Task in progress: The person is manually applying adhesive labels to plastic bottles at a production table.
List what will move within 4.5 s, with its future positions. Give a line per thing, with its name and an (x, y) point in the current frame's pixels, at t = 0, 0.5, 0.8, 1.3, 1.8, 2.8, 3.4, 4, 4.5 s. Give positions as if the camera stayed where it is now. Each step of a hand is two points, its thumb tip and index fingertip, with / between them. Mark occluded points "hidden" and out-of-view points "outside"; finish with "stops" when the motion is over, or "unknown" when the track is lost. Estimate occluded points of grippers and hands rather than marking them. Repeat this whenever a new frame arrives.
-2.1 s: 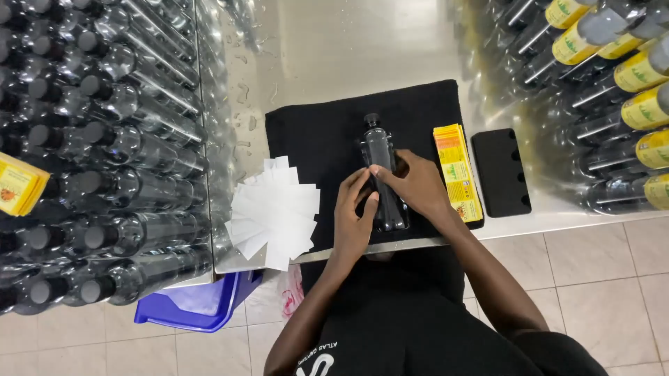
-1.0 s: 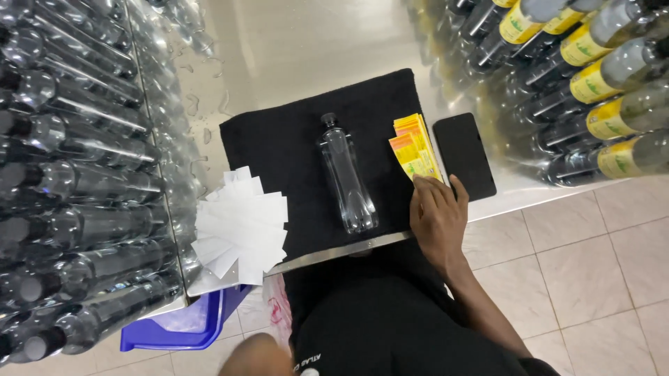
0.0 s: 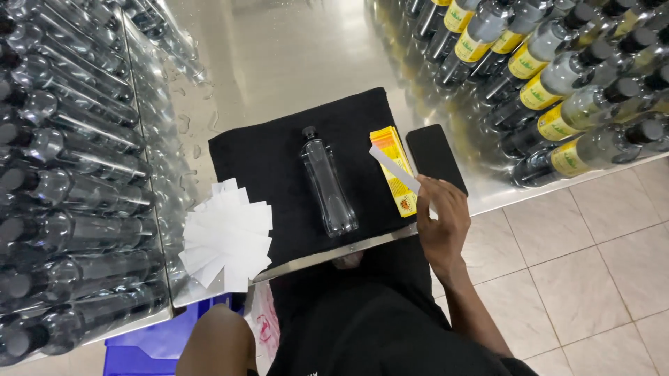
yellow adhesive label: (397, 171) (384, 186) (356, 196) (363, 205) (368, 209) (361, 196) (343, 211) (340, 194) (375, 182)
white label backing paper: hidden hidden hidden hidden hidden hidden hidden (271, 199) (244, 221)
left hand: (328, 215)/(321, 195) (331, 202)/(314, 173) (325, 185)/(323, 175) (345, 193)/(345, 183) (358, 198)/(357, 185) (346, 234)/(351, 199) (343, 230)/(347, 190) (217, 200)/(238, 182) (241, 208)/(246, 205)
right hand: (423, 190)/(418, 181) (411, 191)/(412, 180) (379, 197)/(384, 185) (348, 201)/(350, 189) (379, 190)/(380, 189) (395, 193)/(393, 190) (344, 224)/(342, 216) (387, 194)/(386, 187) (414, 197)/(409, 182)

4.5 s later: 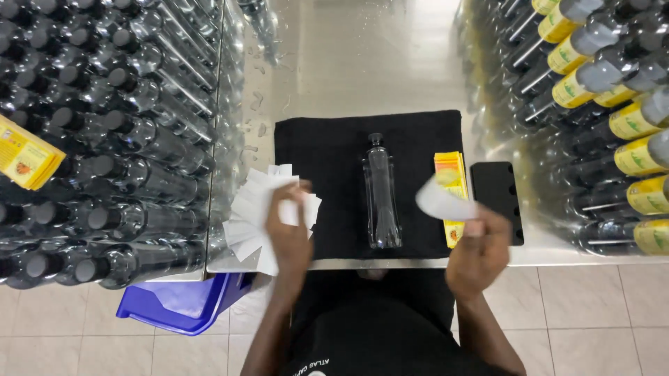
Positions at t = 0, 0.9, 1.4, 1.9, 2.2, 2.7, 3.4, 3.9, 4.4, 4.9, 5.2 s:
clear plastic bottle with black cap: (382, 192) (382, 192) (382, 192) (382, 192) (382, 192) (382, 192) (382, 192) (382, 192) (396, 180) (437, 196) (414, 206)
yellow adhesive label: (445, 204) (388, 215) (390, 205) (386, 184) (387, 183) (387, 183) (387, 183) (385, 179) (395, 183) (440, 215) (420, 235)
left hand: (301, 193)/(304, 191) (360, 210)/(356, 191) (362, 201)/(357, 201) (360, 177)/(355, 170) (361, 177)/(356, 167) (361, 178)/(355, 167) (361, 177)/(356, 167) (367, 174)/(362, 177) (378, 174)/(368, 174) (400, 206)/(396, 200) (392, 195)/(405, 200)
right hand: (481, 230)/(477, 213) (428, 267)/(419, 233) (403, 198)/(409, 195) (401, 179)/(404, 175) (403, 180)/(409, 178) (404, 181)/(410, 181) (403, 180)/(410, 179) (390, 177)/(400, 184) (418, 209)/(416, 198) (424, 237)/(428, 200) (397, 240)/(419, 214)

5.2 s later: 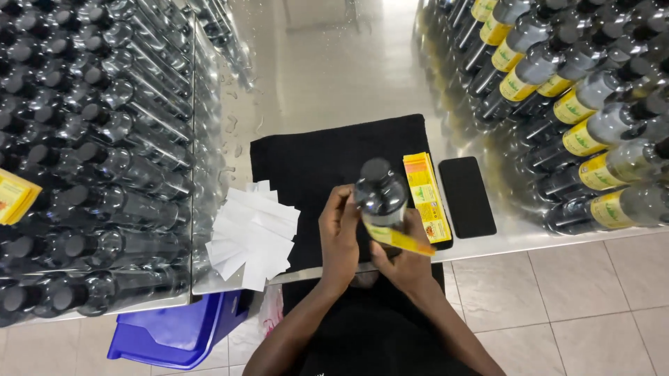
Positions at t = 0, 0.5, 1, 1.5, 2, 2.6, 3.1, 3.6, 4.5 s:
clear plastic bottle with black cap: (383, 207) (375, 223) (369, 219) (372, 228) (364, 220) (377, 212) (377, 212) (388, 210) (538, 139)
yellow adhesive label: (389, 233) (387, 259) (384, 244) (386, 239) (374, 232) (381, 222) (381, 219) (393, 221) (530, 144)
left hand: (354, 196)/(367, 200) (338, 197)/(387, 193) (335, 215)/(362, 162) (392, 232)/(378, 162) (383, 219)/(368, 171) (415, 235)/(393, 187) (410, 228)/(391, 181) (430, 243)/(405, 198) (403, 242)/(385, 203)
right hand: (371, 242)/(390, 214) (372, 240)/(391, 217) (355, 263)/(362, 224) (391, 278)/(381, 220) (384, 264)/(374, 232) (383, 256)/(402, 220) (380, 255)/(408, 219) (391, 256)/(419, 222) (507, 156)/(534, 151)

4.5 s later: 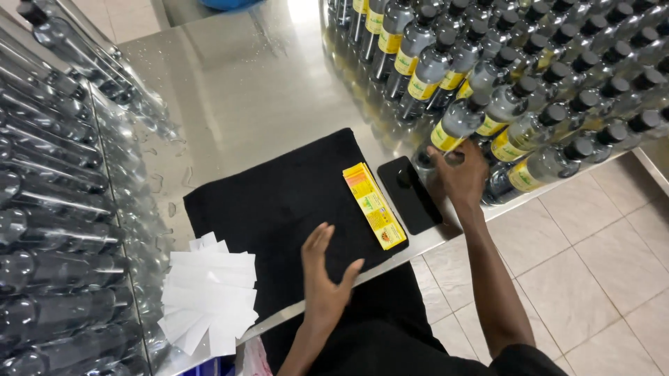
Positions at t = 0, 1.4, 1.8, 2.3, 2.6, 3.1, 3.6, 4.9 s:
clear plastic bottle with black cap: (82, 54) (82, 54) (90, 71) (244, 171) (296, 224) (289, 225) (290, 228) (292, 232)
left hand: (359, 261)/(332, 228) (282, 301)/(283, 285) (280, 290)/(283, 282) (270, 299)/(272, 290) (280, 256)/(273, 234) (284, 248)/(280, 228) (287, 248)/(282, 231) (297, 256)/(285, 234)
right hand: (431, 152)/(451, 142) (166, 113)/(157, 86) (64, 74)/(74, 36) (244, 183)/(245, 166) (290, 228)/(299, 208) (282, 228)/(296, 201) (290, 233)/(303, 205) (297, 248)/(310, 214)

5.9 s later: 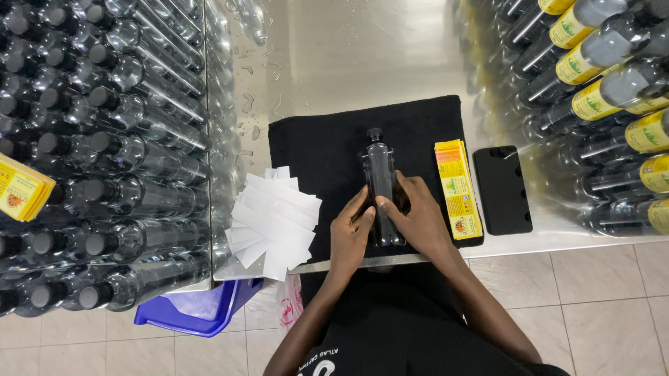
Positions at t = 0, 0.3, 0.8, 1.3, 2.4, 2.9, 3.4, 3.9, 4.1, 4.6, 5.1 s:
yellow adhesive label: (457, 189) (457, 189) (458, 179) (437, 212) (449, 235) (410, 233) (445, 219) (429, 232) (410, 227) (414, 211) (371, 221)
white label backing paper: hidden hidden hidden hidden hidden hidden hidden hidden (386, 234) (273, 209) (278, 205)
left hand: (373, 209)/(366, 187) (368, 213)/(358, 188) (359, 217)/(361, 203) (412, 203)/(398, 173) (432, 223)/(435, 212) (402, 214)/(385, 181) (420, 267)/(429, 228) (385, 249)/(409, 233) (362, 234)/(378, 232) (224, 204)/(232, 199) (349, 213)/(366, 202)
right hand: (376, 200)/(396, 174) (419, 198)/(435, 177) (450, 211)/(451, 198) (464, 220)/(465, 213) (461, 219)/(463, 216) (475, 225)/(466, 211) (474, 234)/(467, 229) (408, 250)/(401, 244) (413, 240)/(405, 232) (468, 230)/(464, 225) (417, 251)/(400, 254)

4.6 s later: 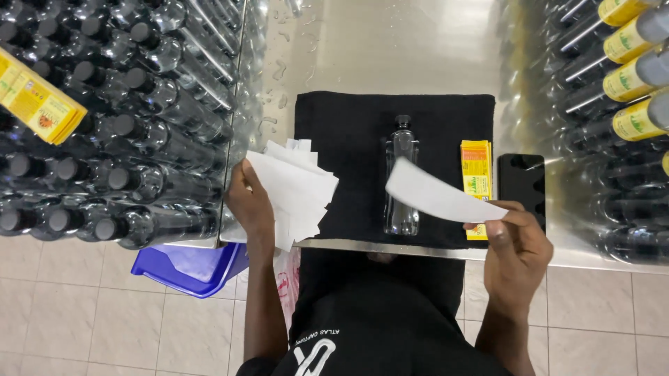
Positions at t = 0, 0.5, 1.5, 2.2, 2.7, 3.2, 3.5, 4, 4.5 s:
yellow adhesive label: (439, 198) (393, 202) (420, 197) (415, 166) stops
left hand: (245, 164)/(253, 161) (372, 191)/(388, 184) (394, 192)/(393, 189) (393, 158)/(388, 152) (390, 159)/(386, 148) (391, 159)/(388, 149) (398, 158)/(393, 146) (395, 162)/(391, 153) (394, 163)/(389, 153)
right hand: (492, 225)/(487, 219) (435, 238)/(418, 238) (448, 202)/(442, 201) (432, 169)/(435, 171) (431, 161)/(432, 166) (436, 160)/(434, 162) (439, 161)/(438, 160) stops

